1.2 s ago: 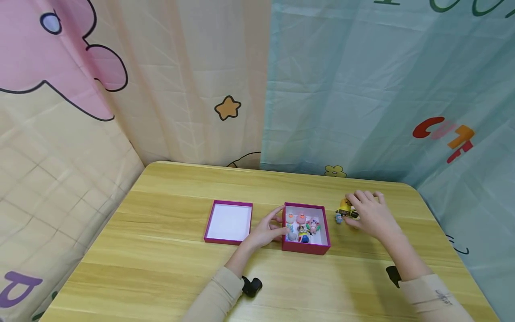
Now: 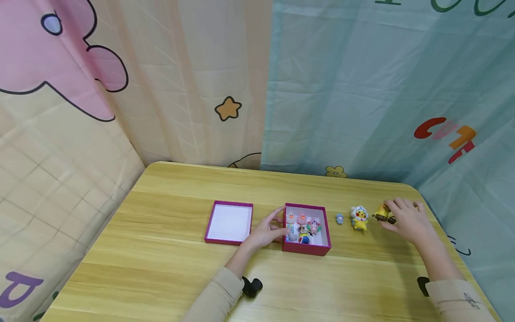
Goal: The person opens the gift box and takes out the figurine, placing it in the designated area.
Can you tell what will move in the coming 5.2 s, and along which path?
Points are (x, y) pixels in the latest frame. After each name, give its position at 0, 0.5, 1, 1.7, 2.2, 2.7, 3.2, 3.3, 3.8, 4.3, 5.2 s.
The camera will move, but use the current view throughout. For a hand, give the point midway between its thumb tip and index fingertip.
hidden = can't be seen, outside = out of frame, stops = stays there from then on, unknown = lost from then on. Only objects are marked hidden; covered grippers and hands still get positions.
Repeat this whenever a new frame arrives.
yellow and black figurine: (384, 215) (385, 223) stops
right hand: (383, 217) (382, 224) (380, 228) (379, 226) (378, 225) (378, 226) (376, 225) (376, 225) (377, 221) (367, 204) (315, 214)

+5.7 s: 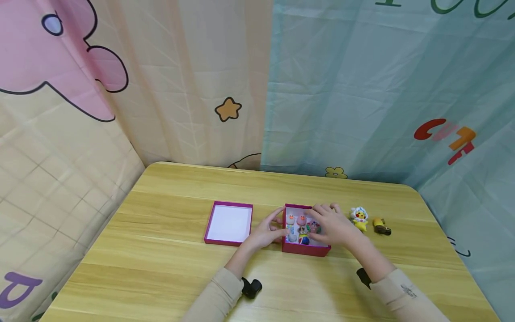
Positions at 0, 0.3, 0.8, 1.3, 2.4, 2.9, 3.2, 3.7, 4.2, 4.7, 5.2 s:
figurine with colorful beach ball: (303, 235) (303, 235) (303, 235) (304, 236) (305, 236) (305, 236) (306, 236) (312, 229) (330, 223) (355, 222) (381, 220)
right hand: (305, 225) (303, 230) (303, 235) (300, 236) (301, 236) (301, 237) (302, 237) (307, 230) (326, 225) (352, 224) (382, 222)

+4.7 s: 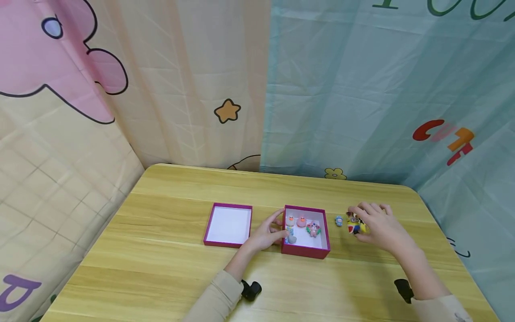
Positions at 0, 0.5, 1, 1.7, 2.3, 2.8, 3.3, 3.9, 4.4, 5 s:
figurine with colorful beach ball: (354, 224) (381, 221) (400, 222) (409, 231) (402, 230) stops
right hand: (351, 225) (381, 223) (397, 224) (406, 232) (400, 231) (398, 232) (399, 231) (400, 232) (400, 227) (378, 203)

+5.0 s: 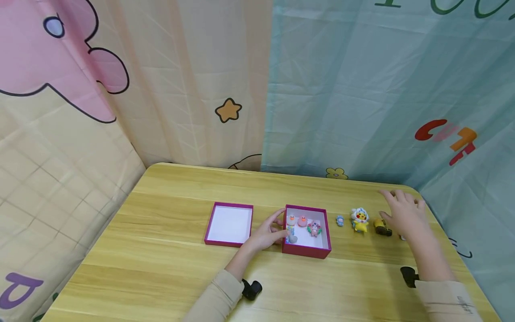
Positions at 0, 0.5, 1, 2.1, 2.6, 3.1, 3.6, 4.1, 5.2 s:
pink and green figurine: (315, 229) (315, 229) (315, 229) (313, 229) (313, 229) (313, 230) (313, 229) (312, 226) (343, 225)
right hand: (379, 203) (341, 206) (319, 219) (309, 228) (310, 229) (309, 229) (310, 230) (311, 226) (344, 229)

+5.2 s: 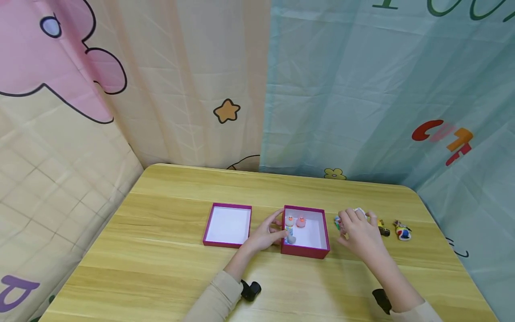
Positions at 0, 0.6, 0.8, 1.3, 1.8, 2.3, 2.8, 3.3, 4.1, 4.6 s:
pink and green figurine: (341, 225) (345, 237) (345, 241) (343, 246) stops
right hand: (342, 230) (344, 239) (343, 245) (343, 250) (341, 251) (341, 250) (341, 249) (339, 248) (324, 226) (302, 228)

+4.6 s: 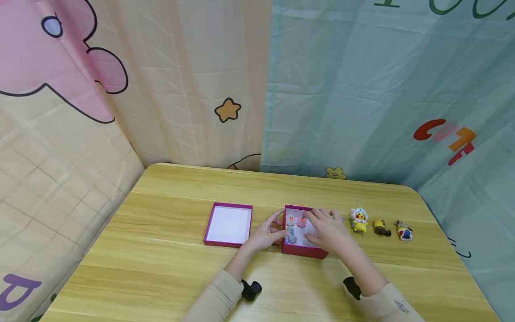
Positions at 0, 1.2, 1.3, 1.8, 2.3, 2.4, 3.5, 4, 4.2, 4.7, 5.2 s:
pale blue and lavender figurine: (291, 235) (291, 235) (291, 235) (292, 234) (292, 234) (292, 234) (297, 229) (311, 223) (320, 220) (340, 224) (353, 233)
right hand: (303, 228) (289, 235) (289, 236) (288, 237) (288, 237) (288, 237) (294, 229) (307, 223) (316, 221) (337, 224) (351, 232)

